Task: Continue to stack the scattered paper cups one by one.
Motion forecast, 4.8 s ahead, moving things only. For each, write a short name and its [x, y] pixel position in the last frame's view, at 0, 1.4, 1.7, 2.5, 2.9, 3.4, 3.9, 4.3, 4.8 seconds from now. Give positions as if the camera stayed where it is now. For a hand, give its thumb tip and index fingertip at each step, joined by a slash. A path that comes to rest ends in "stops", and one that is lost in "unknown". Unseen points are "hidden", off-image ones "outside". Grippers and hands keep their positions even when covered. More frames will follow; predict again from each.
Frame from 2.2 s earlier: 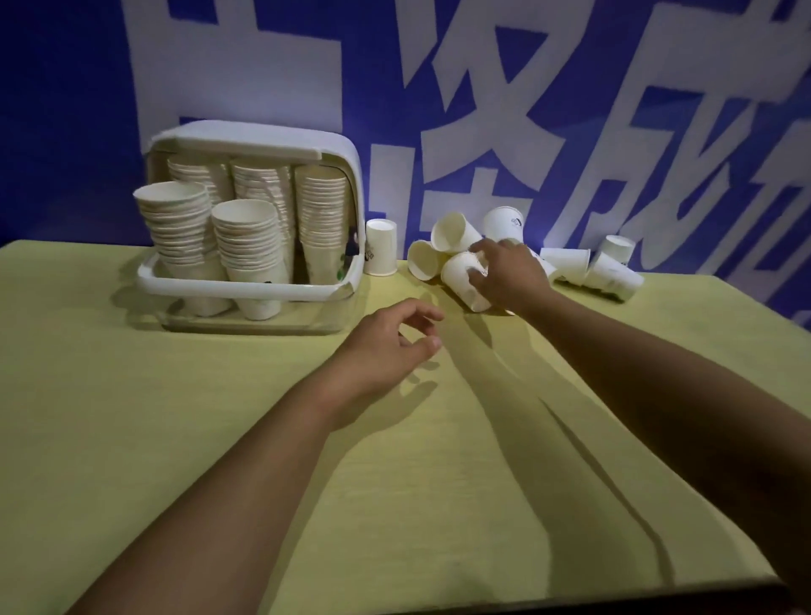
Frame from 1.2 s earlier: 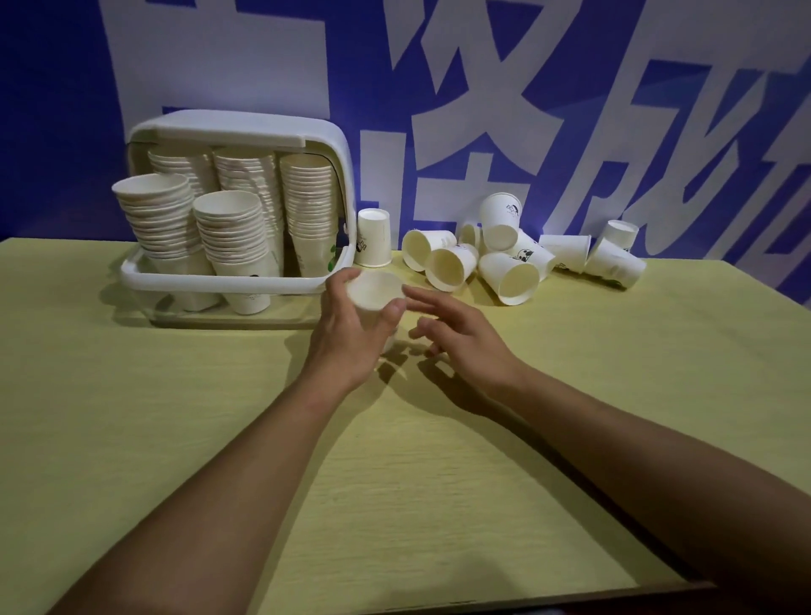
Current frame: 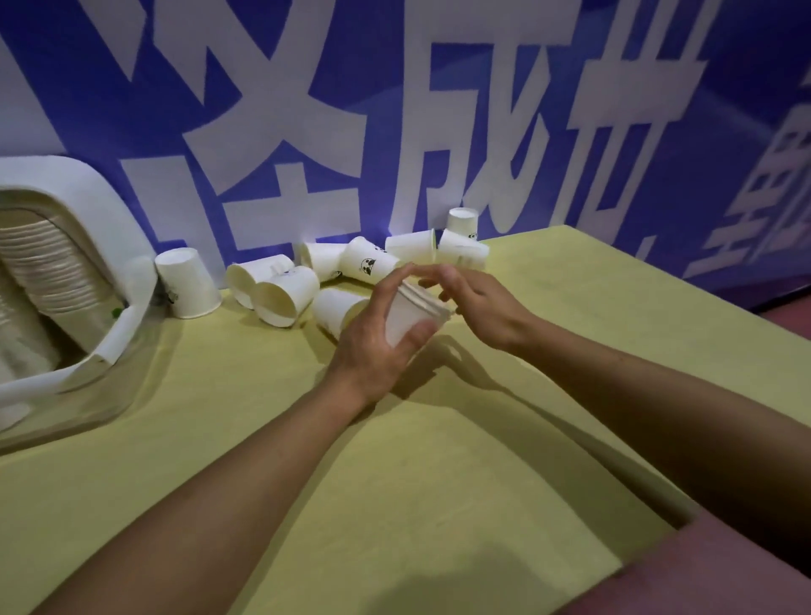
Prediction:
white HELLO paper cup (base of nested stack): [413, 317] [374, 310] [378, 311] [388, 322] [391, 329] [319, 298] [266, 321] [274, 338] [281, 342]
white paper cup: [463, 222] [463, 222] [457, 234] [489, 308] [423, 236] hidden hidden hidden hidden
white paper cup: [411, 247] [411, 247] [411, 247] [411, 247] [411, 247] [411, 247] [409, 251] [408, 256] [360, 233]
left hand: [437, 315]/[410, 262] [388, 292]/[362, 254] [392, 293]/[366, 257] [404, 308]/[381, 264] [406, 322]/[377, 258] [327, 273]/[289, 227] [275, 305]/[239, 254] [283, 323]/[251, 270] [292, 335]/[256, 270]
right hand: [433, 266]/[411, 270] [427, 256]/[417, 254] [456, 234]/[469, 208] [484, 312]/[480, 266] [428, 256]/[445, 185] [414, 253]/[412, 227] [418, 266]/[426, 232] [418, 282]/[422, 240] [371, 203]/[368, 173]

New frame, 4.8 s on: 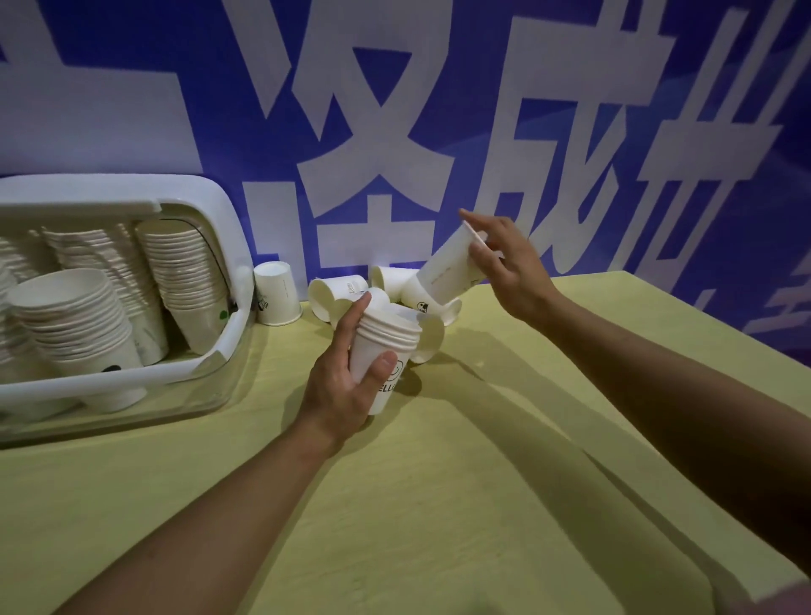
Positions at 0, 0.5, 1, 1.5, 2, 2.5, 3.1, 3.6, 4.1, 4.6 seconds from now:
white HELLO paper cup (base of nested stack): [383, 358] [365, 355] [357, 346] [361, 354] [337, 344] [354, 356] [271, 380] [261, 380] [264, 383] [268, 392]
white paper cup: [452, 265] [365, 309] hidden hidden hidden hidden hidden hidden hidden hidden
white paper cup: [428, 302] [428, 302] [434, 289] [382, 271] hidden hidden hidden hidden hidden hidden
white paper cup: [428, 337] [428, 337] [428, 337] [428, 337] [393, 327] [406, 276] hidden hidden hidden hidden
white paper cup: [357, 314] [357, 314] [357, 314] [357, 314] [357, 314] [357, 314] [357, 314] [350, 326] [356, 317] [274, 289]
left hand: [394, 352]/[368, 291] [378, 345]/[345, 284] [371, 335]/[339, 279] [378, 342]/[339, 281] [345, 326]/[308, 282] [370, 342]/[327, 278] [280, 366]/[234, 303] [263, 361]/[224, 302] [269, 366]/[227, 305] [277, 367]/[235, 307]
right hand: [469, 239]/[464, 212] [373, 287]/[351, 294] [424, 300]/[437, 258] [378, 276]/[407, 228] [380, 328]/[400, 292] [428, 270]/[444, 235] [336, 299]/[320, 286] [344, 338]/[331, 305] [345, 329]/[346, 292] [270, 285]/[291, 245]

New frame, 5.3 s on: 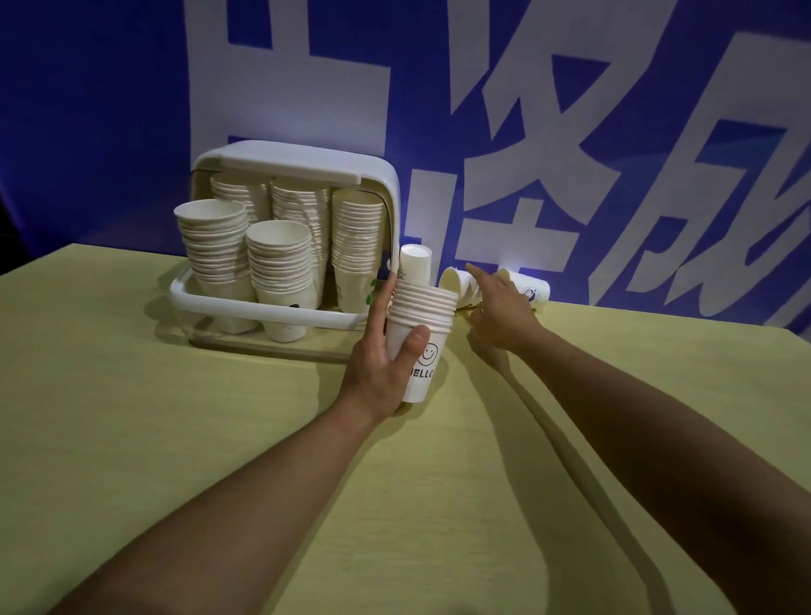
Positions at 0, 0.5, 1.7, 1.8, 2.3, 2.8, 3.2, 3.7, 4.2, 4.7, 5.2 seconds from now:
white HELLO paper cup (base of nested stack): [418, 344] [416, 344] [425, 343] [426, 343] [426, 338] [429, 343] [429, 344] [414, 334] [412, 323] [416, 308] [426, 323]
white paper cup: [461, 287] [464, 301] [436, 287] hidden hidden hidden hidden hidden hidden hidden hidden
white paper cup: [527, 289] [527, 289] [527, 289] [527, 289] [504, 302] [502, 313] [494, 291] [417, 258] [418, 268] hidden hidden
white paper cup: [414, 265] [414, 265] [414, 265] [414, 265] [414, 265] [414, 265] [414, 265] [414, 265] [414, 265] [416, 256] [469, 296]
left hand: [426, 327]/[393, 272] [426, 326]/[393, 272] [437, 333]/[405, 275] [436, 333]/[407, 275] [433, 328]/[404, 274] [434, 329]/[404, 273] [438, 335]/[409, 277] [427, 325]/[393, 270] [418, 320]/[385, 267] stops
right hand: [466, 326]/[469, 270] [457, 319]/[456, 280] [481, 301]/[470, 286] [490, 303]/[485, 284] [506, 293]/[522, 259] [496, 324]/[493, 290] [491, 288]/[496, 253] [438, 256]/[438, 239] [441, 274]/[451, 251] [414, 270]/[419, 255] [464, 304]/[475, 278]

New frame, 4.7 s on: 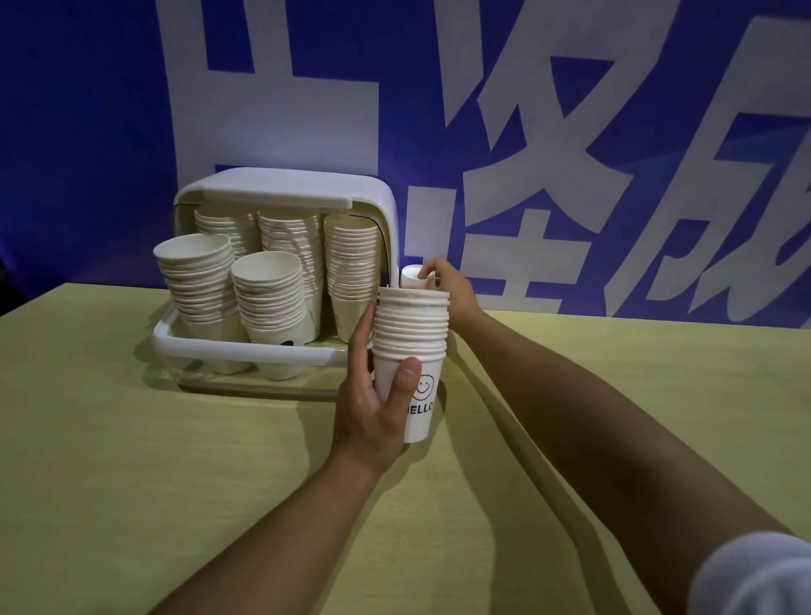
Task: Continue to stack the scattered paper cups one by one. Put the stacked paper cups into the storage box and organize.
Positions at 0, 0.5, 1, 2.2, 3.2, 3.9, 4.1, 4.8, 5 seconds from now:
white HELLO paper cup (base of nested stack): [411, 365] [426, 384] [485, 441] [296, 306] [455, 383] stops
white paper cup: [417, 278] [484, 323] [589, 254] hidden hidden hidden hidden hidden hidden
white paper cup: hidden hidden hidden [191, 247] [191, 247] [297, 273] [300, 272] [300, 267] [304, 253]
left hand: [417, 357]/[373, 299] [418, 363]/[378, 303] [463, 382]/[419, 305] [157, 310]/[121, 279] [276, 360]/[241, 324] [329, 293]/[272, 280] [326, 301]/[272, 282] [323, 297]/[256, 247] [326, 289]/[262, 256]
right hand: [416, 292]/[420, 276] [471, 327]/[482, 297] [479, 268]/[520, 181] [315, 311]/[364, 235] [439, 355]/[480, 284] [305, 286]/[296, 265] [305, 290]/[304, 283] [297, 287]/[306, 291] [299, 256]/[302, 246]

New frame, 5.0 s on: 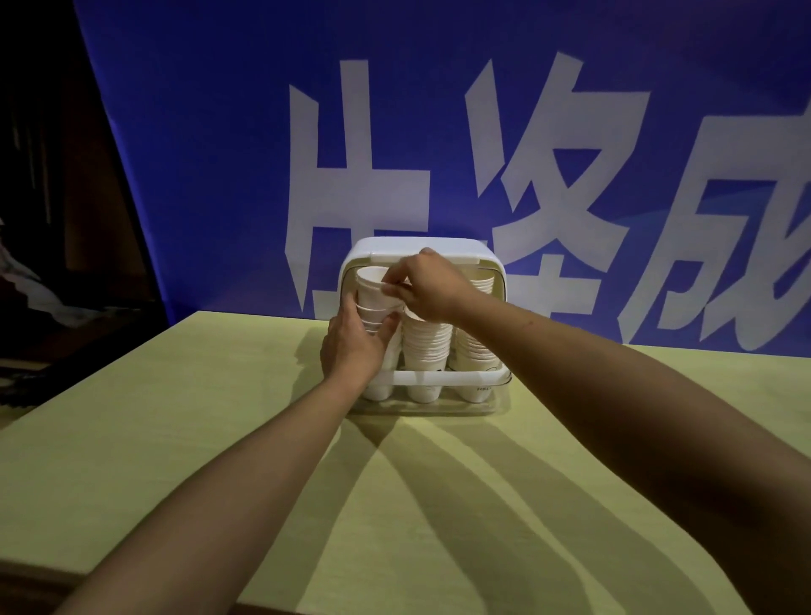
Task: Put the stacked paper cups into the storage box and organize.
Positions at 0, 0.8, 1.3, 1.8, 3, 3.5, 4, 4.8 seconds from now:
white paper cup: [378, 287] [420, 289] [427, 297] [432, 300] [496, 276] [476, 311] stops
left hand: [395, 308]/[353, 287] [443, 305]/[392, 263] [446, 302]/[402, 269] [452, 310]/[415, 286] [456, 320]/[432, 287] [438, 343]/[423, 290] [418, 353]/[391, 301] [379, 287]/[360, 257]
right hand: [381, 285]/[382, 280] [421, 281]/[422, 279] [444, 293]/[435, 288] [447, 307]/[439, 295] [486, 259]/[508, 231] [455, 337]/[481, 288] [458, 344]/[485, 297] [485, 287]/[497, 270]

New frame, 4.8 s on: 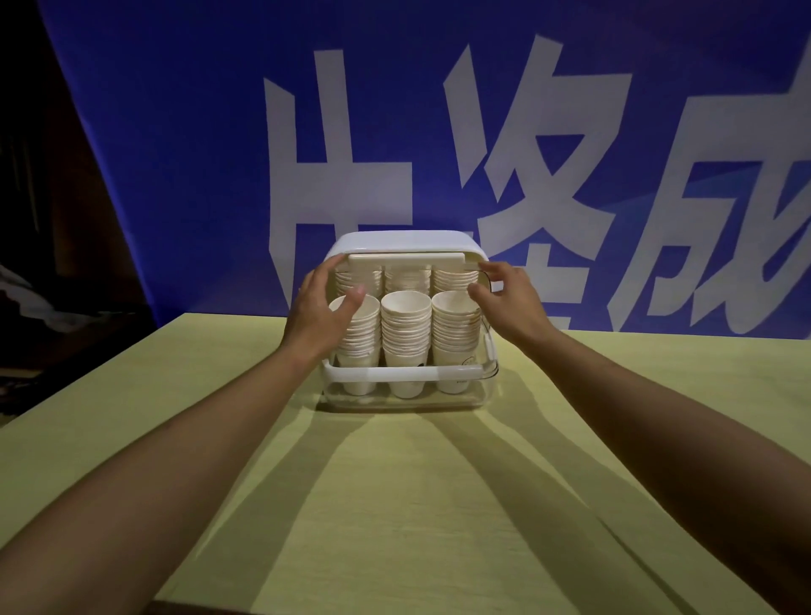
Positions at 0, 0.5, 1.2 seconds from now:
clear storage box lid: [407, 257] [406, 284] [406, 286]
left hand: [359, 283]/[340, 253] [359, 349]/[340, 303] [385, 334]/[356, 290]
right hand: [468, 279]/[481, 261] [465, 331]/[497, 282] [449, 327]/[450, 294]

